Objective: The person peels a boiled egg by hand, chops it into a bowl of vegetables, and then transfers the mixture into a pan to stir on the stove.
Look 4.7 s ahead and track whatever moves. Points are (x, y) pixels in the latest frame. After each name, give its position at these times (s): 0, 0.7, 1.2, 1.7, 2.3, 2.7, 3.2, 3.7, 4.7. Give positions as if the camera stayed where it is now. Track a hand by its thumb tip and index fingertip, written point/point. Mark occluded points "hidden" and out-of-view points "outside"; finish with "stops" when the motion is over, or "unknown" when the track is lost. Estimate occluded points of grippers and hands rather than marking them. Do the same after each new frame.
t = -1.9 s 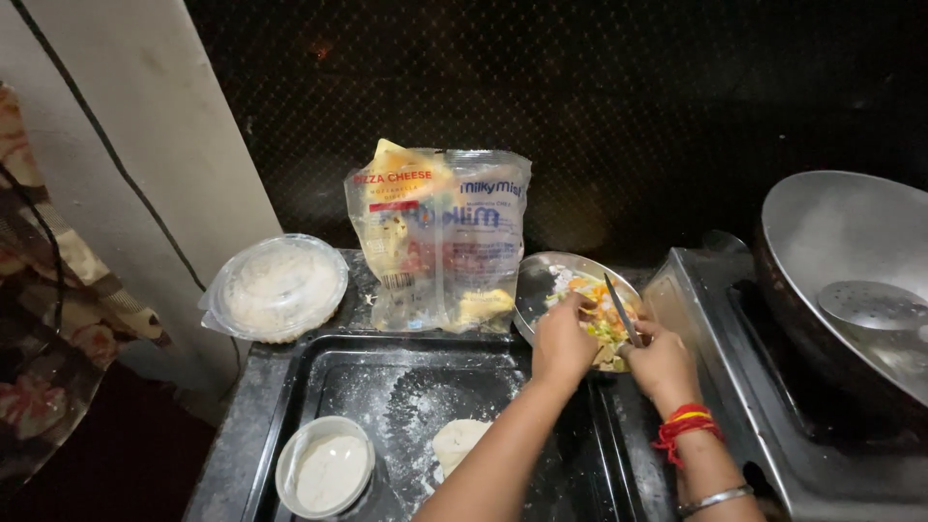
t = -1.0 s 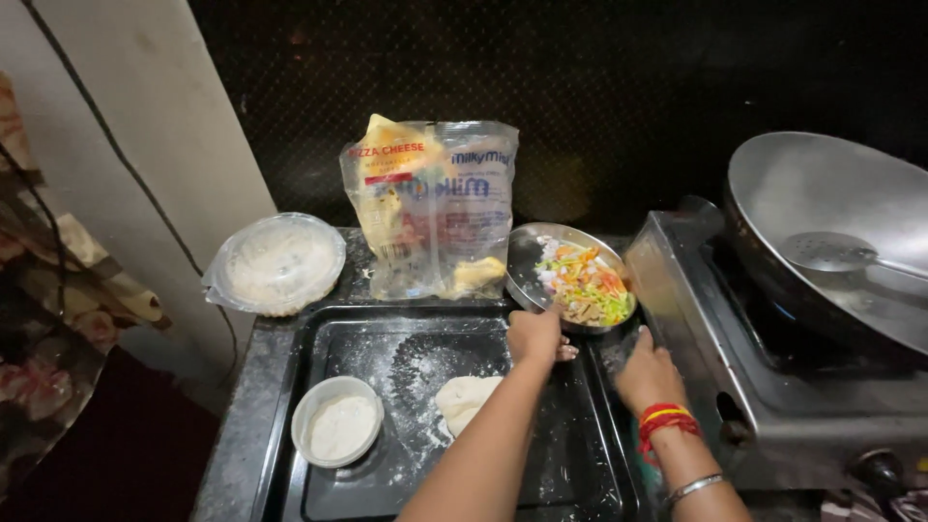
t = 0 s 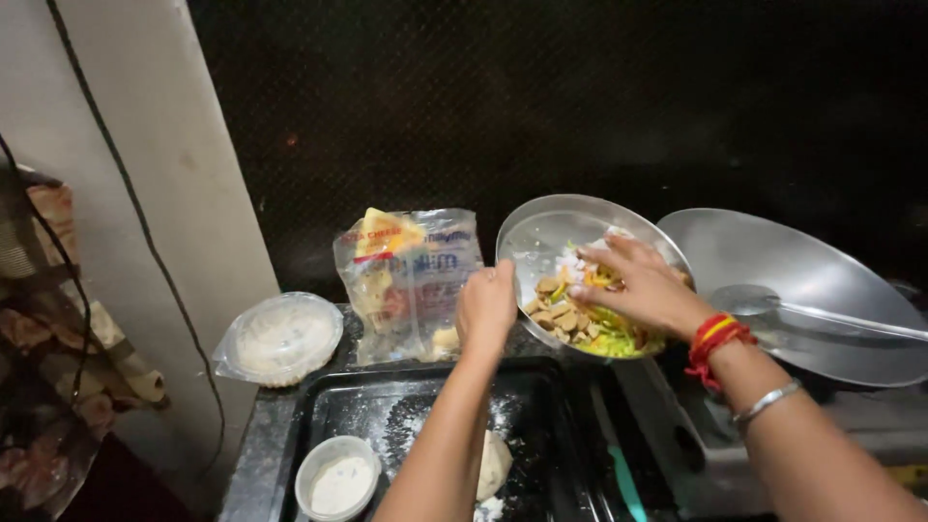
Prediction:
round steel plate: (594, 278) (687, 244) (737, 233) (708, 241) (750, 242) (732, 235) (733, 236) (737, 233) (752, 239)
chopped mixed vegetables: (594, 309) (715, 276) (788, 265) (761, 285) (854, 333) (821, 326) (809, 327) (808, 322) (868, 339)
left hand: (504, 262)/(504, 281) (607, 222)/(589, 246) (688, 212)/(666, 237) (685, 218)/(653, 239) (716, 210)/(685, 236) (707, 210)/(679, 237) (710, 210)/(680, 233) (701, 215)/(675, 232) (721, 203)/(690, 225)
right hand: (578, 299)/(584, 253) (696, 299)/(658, 245) (759, 266)/(721, 212) (756, 302)/(736, 262) (739, 272)/(715, 245) (797, 297)/(774, 279) (741, 295)/(740, 261) (767, 238)/(753, 217) (788, 268)/(770, 248)

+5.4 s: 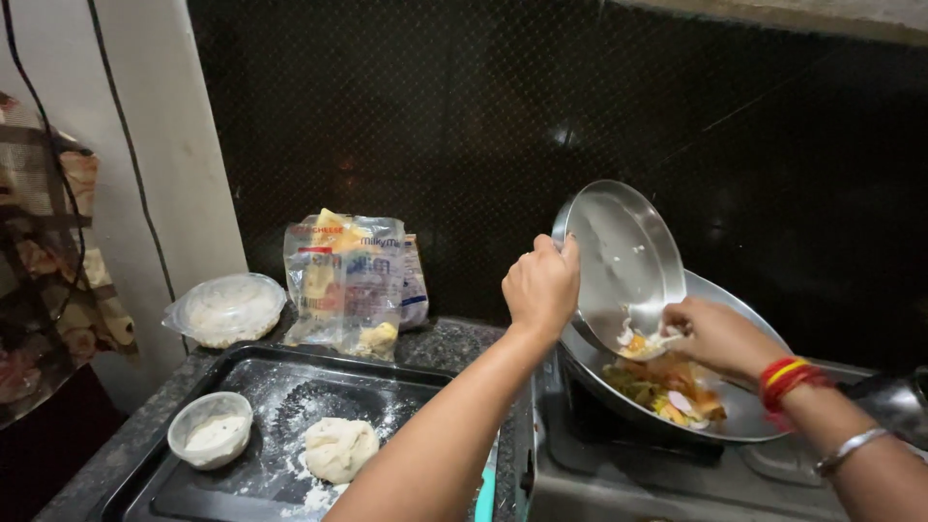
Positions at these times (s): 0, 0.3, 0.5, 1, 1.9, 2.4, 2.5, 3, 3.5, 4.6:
round steel plate: (621, 270) (643, 283) (650, 288) (651, 256) (650, 259) (635, 261) (637, 267) (620, 280) (580, 278) (460, 320)
left hand: (570, 237)/(552, 257) (588, 241)/(569, 261) (593, 241)/(576, 263) (594, 237)/(578, 251) (588, 247)/(574, 260) (563, 235)/(560, 253) (563, 238)/(565, 259) (535, 251)/(543, 278) (497, 251)/(504, 280) (417, 314)/(421, 334)
right hand: (665, 345)/(663, 327) (673, 275)/(670, 236) (634, 295)/(637, 277) (638, 330)/(663, 318) (622, 346)/(630, 340) (654, 343)/(644, 339) (661, 345)/(651, 344) (654, 312)/(651, 314) (637, 282)/(632, 282) (516, 304)/(509, 293)

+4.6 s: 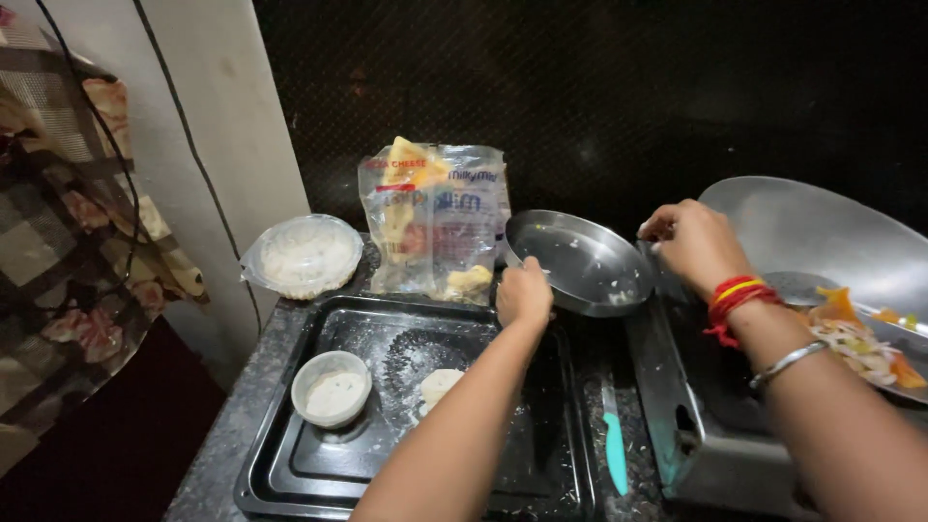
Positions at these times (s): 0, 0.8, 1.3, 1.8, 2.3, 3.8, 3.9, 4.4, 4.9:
round steel plate: (577, 262) (555, 287) (555, 293) stops
chopped mixed vegetables: (856, 342) (856, 342) (856, 342) (856, 342) (856, 342) (856, 342) (856, 342) (818, 326) (734, 289)
long steel slotted spoon: (867, 310) (867, 310) (867, 310) (867, 310) (869, 307) (910, 237) (913, 257) (919, 232) (784, 256)
left hand: (527, 257)/(525, 278) (538, 309)/(550, 326) (545, 304)/(551, 333) (633, 284)/(631, 295) (843, 259)/(817, 253) outside outside outside outside/(905, 132)
right hand: (659, 245)/(646, 231) (594, 318)/(580, 301) (593, 322)/(591, 302) (682, 289)/(680, 264) outside outside outside outside outside

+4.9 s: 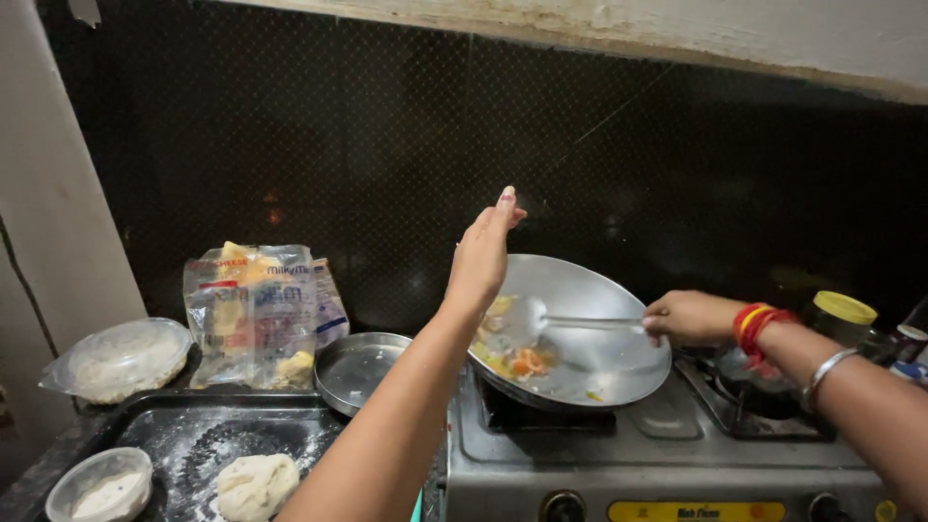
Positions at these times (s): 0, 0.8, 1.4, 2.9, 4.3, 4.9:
chopped mixed vegetables: (510, 348) (536, 356) (505, 336) (532, 373) (544, 373) (535, 359)
long steel slotted spoon: (583, 322) (597, 312) (574, 343) (634, 351) (623, 355) (598, 341)
left hand: (504, 194)/(519, 217) (512, 190)/(529, 212) (490, 193)/(510, 212) (487, 193)/(514, 215) (478, 195)/(505, 219) (478, 199)/(506, 221)
right hand: (647, 322)/(659, 338) (671, 305)/(659, 299) (656, 335)/(659, 346) (700, 330)/(691, 323) (694, 339)/(693, 338) (673, 322)/(669, 314)

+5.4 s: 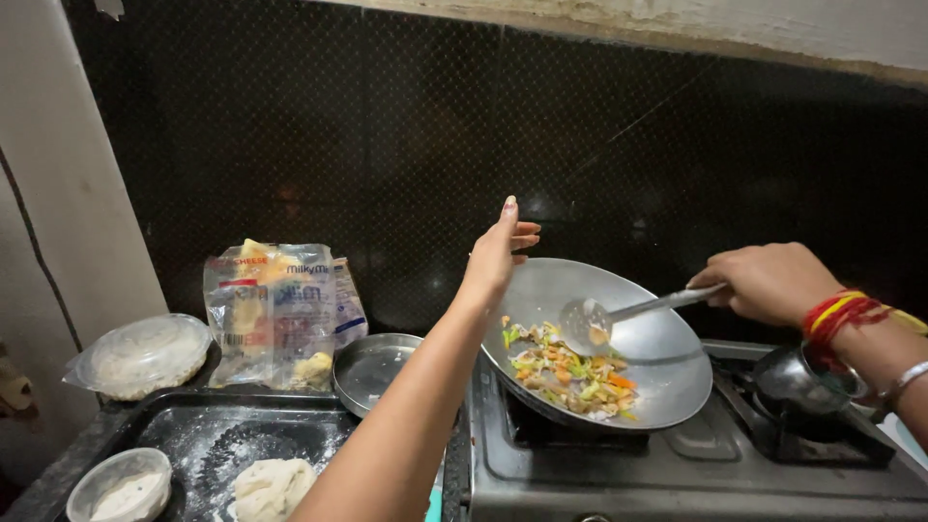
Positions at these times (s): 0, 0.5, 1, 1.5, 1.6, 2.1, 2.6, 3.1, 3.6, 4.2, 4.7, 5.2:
long steel slotted spoon: (642, 307) (651, 301) (636, 297) (609, 289) (609, 299) (513, 261) (424, 355) (413, 406) stops
left hand: (508, 204)/(534, 229) (507, 206)/(534, 230) (500, 211)/(526, 234) (457, 221)/(479, 245) (455, 234)/(466, 255) (396, 281)/(403, 280) (364, 314)/(375, 326) (362, 372)/(379, 374) (352, 337)/(390, 345) (424, 383)/(463, 406) outside outside
right hand: (725, 304)/(704, 291) (749, 293)/(719, 283) (728, 291)/(705, 281) (687, 282)/(693, 282) (679, 290)/(687, 294) (579, 270)/(602, 274) (469, 361)/(475, 365) (429, 436)/(431, 427) (432, 403)/(443, 392) (537, 464)/(535, 453) outside outside

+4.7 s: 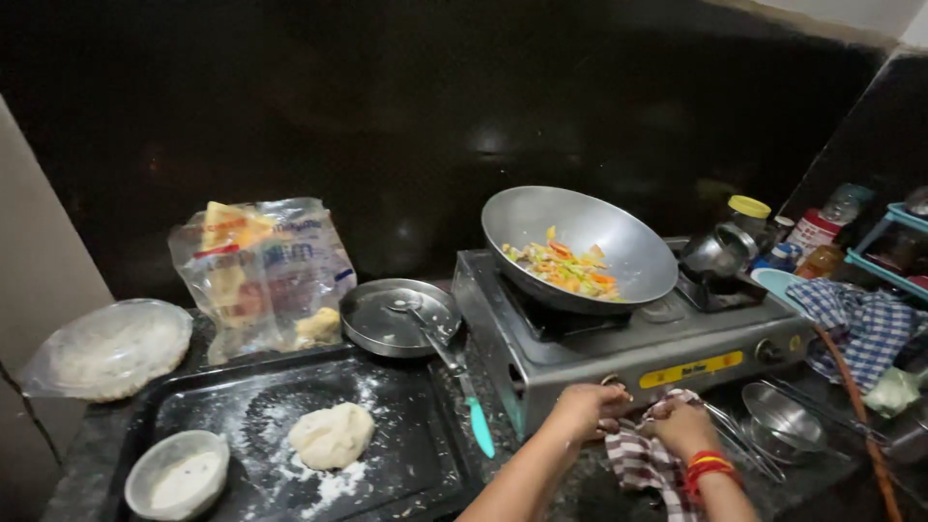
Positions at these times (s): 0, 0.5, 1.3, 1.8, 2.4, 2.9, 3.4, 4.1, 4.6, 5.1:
maroon and white checkered cloth: (652, 452) (652, 445) (692, 376) (639, 371) (577, 357) (439, 327) (345, 370) (257, 371) (232, 399) (292, 309)
left hand: (618, 390)/(627, 401) (634, 396)/(641, 398) (660, 313)/(658, 356) (655, 345)/(647, 329) (650, 351)/(590, 324) (435, 301)/(413, 298) (313, 304)/(349, 351) (223, 326)/(310, 279) (153, 288)/(247, 245) (283, 289)/(319, 284)
right hand: (640, 430)/(660, 415) (663, 423)/(657, 424) (663, 390)/(650, 373) (652, 354)/(645, 336) (593, 338)/(576, 337) (475, 346)/(440, 323) (421, 327)/(410, 325) (320, 342)/(332, 315) (303, 365)/(307, 327) (384, 293)/(372, 268)

